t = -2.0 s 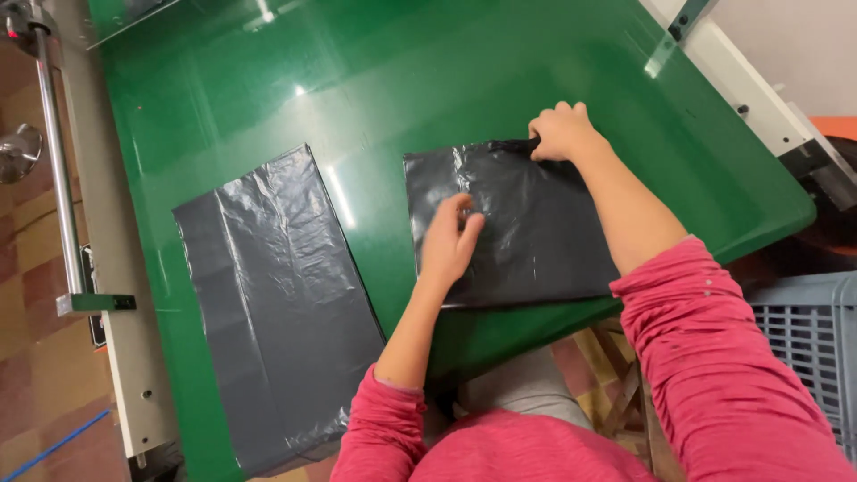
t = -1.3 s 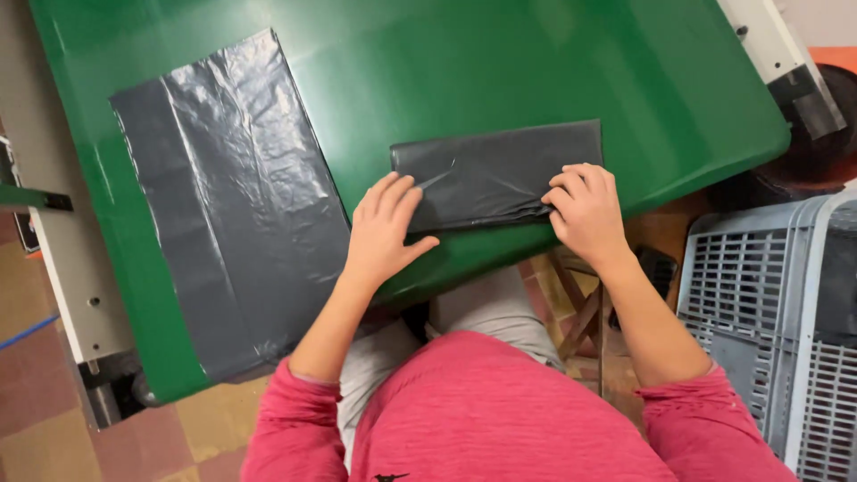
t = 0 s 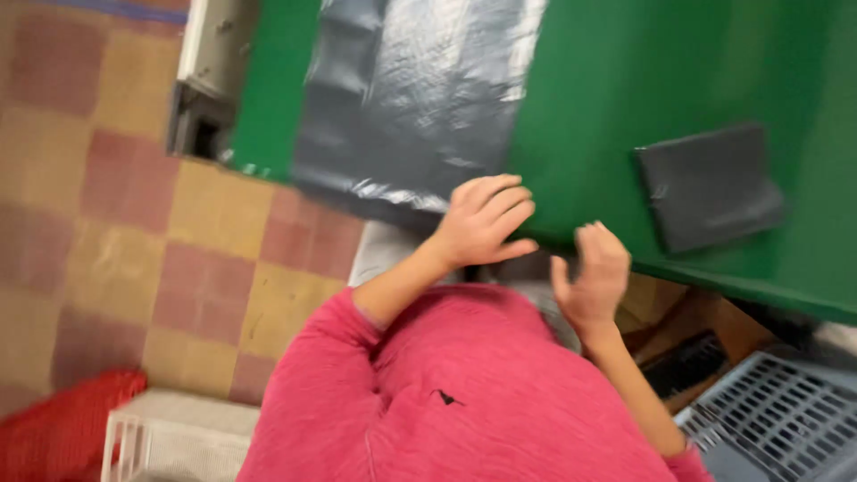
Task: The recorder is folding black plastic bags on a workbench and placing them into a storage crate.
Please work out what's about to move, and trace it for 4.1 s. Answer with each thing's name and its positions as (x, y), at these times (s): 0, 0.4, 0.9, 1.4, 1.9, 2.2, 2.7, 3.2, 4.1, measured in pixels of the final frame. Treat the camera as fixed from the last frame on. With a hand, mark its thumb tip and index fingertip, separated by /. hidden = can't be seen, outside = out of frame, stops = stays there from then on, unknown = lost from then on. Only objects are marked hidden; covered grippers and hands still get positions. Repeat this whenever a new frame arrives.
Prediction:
black plastic bag: (415, 94) (394, 108) (457, 137) (480, 100) (487, 100) (488, 85) (472, 98) (497, 105) (638, 162)
left hand: (533, 236)/(524, 195) (328, 223)/(321, 192) (334, 234)/(344, 205) (415, 4)/outside (463, 61)/(459, 48) (402, 10)/(448, 51) (399, 84)/(388, 51) (421, 159)/(414, 152) (628, 141)/(619, 124)
right hand: (572, 249)/(595, 226) (425, 246)/(397, 227) (548, 241)/(542, 224) (562, 21)/(567, 5) (547, 36)/(557, 14) (558, 26)/(559, 7) (539, 142)/(536, 133) (463, 181)/(455, 144) (650, 203)/(691, 191)

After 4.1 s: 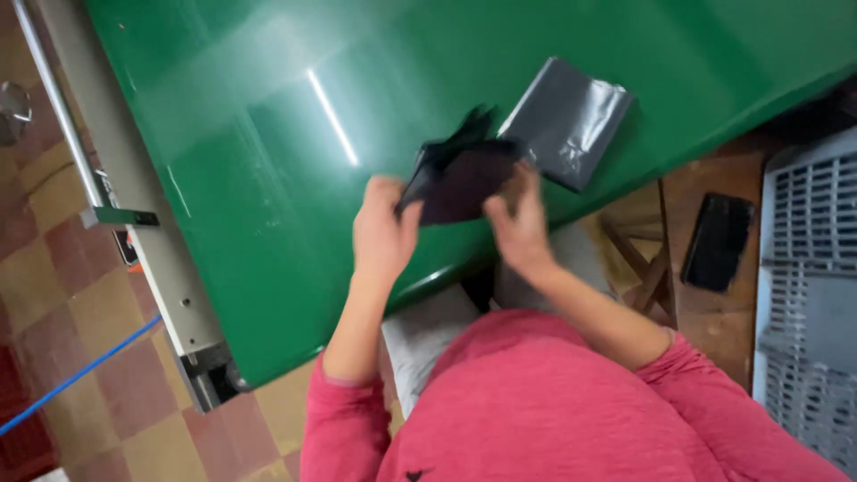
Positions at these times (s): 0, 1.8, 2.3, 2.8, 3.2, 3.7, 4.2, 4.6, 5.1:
black plastic bag: hidden outside outside (514, 71) (533, 68) (516, 115) (514, 106) (501, 90) (499, 96)
left hand: (416, 186)/(399, 182) (576, 225)/(566, 185) (564, 237)/(560, 180) (566, 239)/(561, 189) (549, 212)/(544, 180) (461, 219)/(458, 207) (412, 63)/(401, 62) (442, 64)/(450, 63) (407, 108)/(407, 104)
right hand: (488, 195)/(508, 163) outside (642, 213)/(630, 209) (706, 137)/(698, 137) (689, 55)/(725, 19) (706, 134)/(702, 103) (544, 10)/outside (525, 5)/outside (573, 107)/(566, 92)

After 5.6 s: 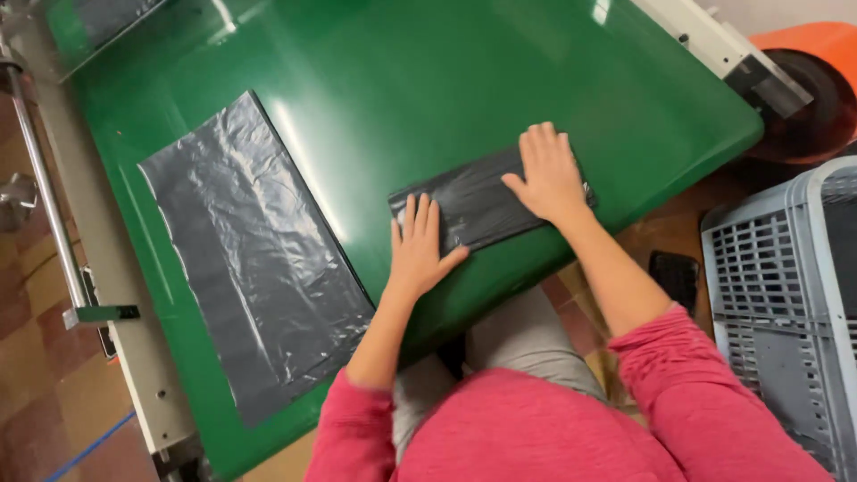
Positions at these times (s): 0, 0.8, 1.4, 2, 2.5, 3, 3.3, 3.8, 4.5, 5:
black plastic bag: (482, 201) (517, 235) (526, 262) stops
black plastic bag: (254, 254) (254, 254) (254, 254) (262, 293) (342, 303) (345, 286) (346, 289) (334, 297) (386, 282) (393, 284)
left hand: (461, 251)/(433, 205) (478, 227)/(460, 232) (297, 416)/(248, 385) (274, 449)/(261, 439) (196, 347)/(190, 340) (212, 294)/(203, 290) (223, 289)/(194, 285) (160, 363)/(203, 335) (296, 314)/(324, 328) (342, 310)/(324, 305)
right hand: (499, 185)/(517, 145) (546, 260)/(541, 253) (320, 392)/(291, 349) (329, 416)/(311, 402) (346, 264)/(353, 257) (315, 236)/(312, 213) (315, 238)/(309, 224) (344, 325)/(330, 325) (380, 363)/(373, 360) (404, 320)/(401, 315)

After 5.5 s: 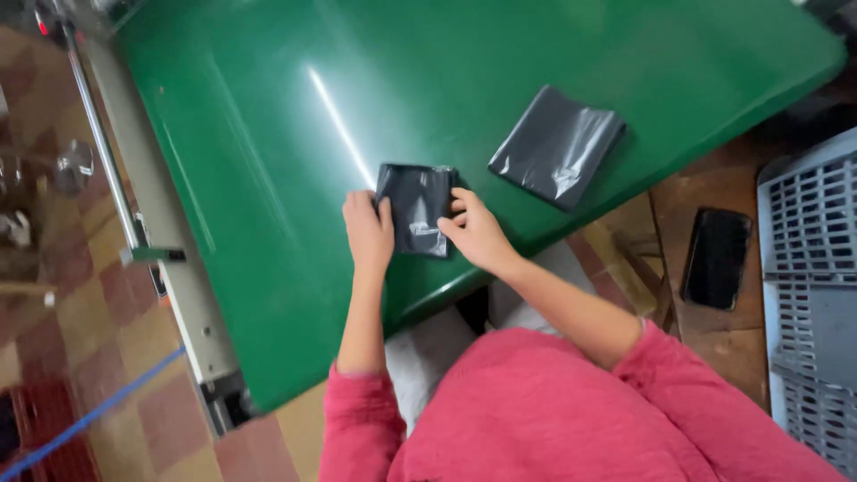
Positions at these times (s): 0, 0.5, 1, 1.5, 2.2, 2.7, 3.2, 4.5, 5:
black plastic bag: (557, 147) (603, 170) hidden hidden hidden hidden hidden hidden hidden
black plastic bag: (416, 209) (603, 167) (691, 221) (617, 163) (464, 173) (480, 252) (463, 212) (461, 222) (486, 243)
left hand: (388, 203)/(376, 200) (582, 138)/(553, 131) (675, 211)/(672, 192) (569, 154)/(569, 125) (450, 248)/(445, 226) (474, 315)/(475, 290) (438, 224)/(423, 231) (303, 283)/(283, 287) (231, 294)/(190, 291)
right hand: (444, 223)/(454, 193) (623, 160)/(676, 122) (682, 232)/(743, 175) (725, 148)/(671, 83) (513, 203)/(506, 186) (542, 286)/(500, 271) (484, 198)/(488, 177) (488, 254)/(481, 240) (505, 286)/(498, 251)

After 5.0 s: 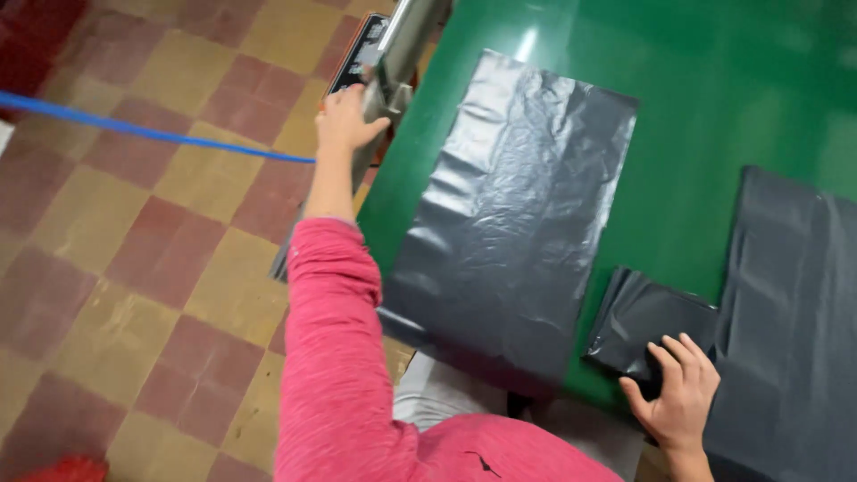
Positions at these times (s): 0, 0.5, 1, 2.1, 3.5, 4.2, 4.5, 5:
black plastic bag: (649, 328) (622, 310) (637, 296) outside hidden hidden hidden hidden
black plastic bag: (793, 321) (793, 321) (793, 321) (793, 321) (762, 326) (730, 246) (750, 246) (773, 239)
left hand: (383, 125)/(358, 87) (416, 184)/(392, 177) (629, 268)/(612, 234) (632, 315)/(632, 283) (680, 423)/(716, 425) (694, 159)/(680, 154) (712, 165)/(708, 134) (707, 170)/(718, 190)
right hand: (623, 373)/(653, 345) (606, 355)/(635, 319) (660, 306)/(692, 269) outside (778, 454)/(806, 448) (841, 234)/outside (849, 229)/outside outside

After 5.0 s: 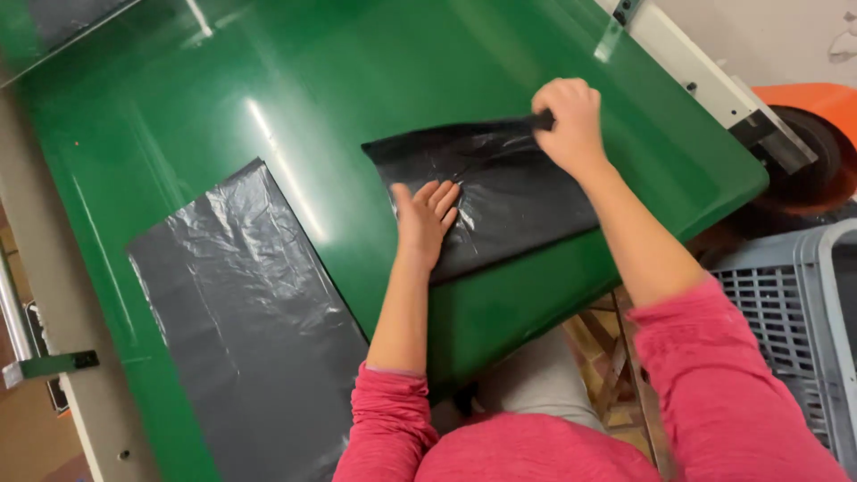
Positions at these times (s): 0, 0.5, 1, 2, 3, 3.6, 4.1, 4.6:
black plastic bag: (493, 191) (484, 234) (471, 255) (484, 297) (499, 321) stops
black plastic bag: (248, 328) (248, 328) (248, 328) (248, 328) (332, 355) (336, 299) (335, 307) (317, 319)
left hand: (404, 184)/(437, 179) (427, 223)/(405, 202) (445, 310)/(427, 269) (423, 300)/(405, 299) outside (189, 379)/(169, 366) (194, 367)/(163, 356) (108, 425)/(185, 372)
right hand: (543, 130)/(544, 117) (536, 227)/(527, 190) (504, 262)/(514, 220) (543, 317)/(538, 300) outside (304, 283)/(306, 270) (290, 262)/(284, 246) (316, 374)/(300, 374)

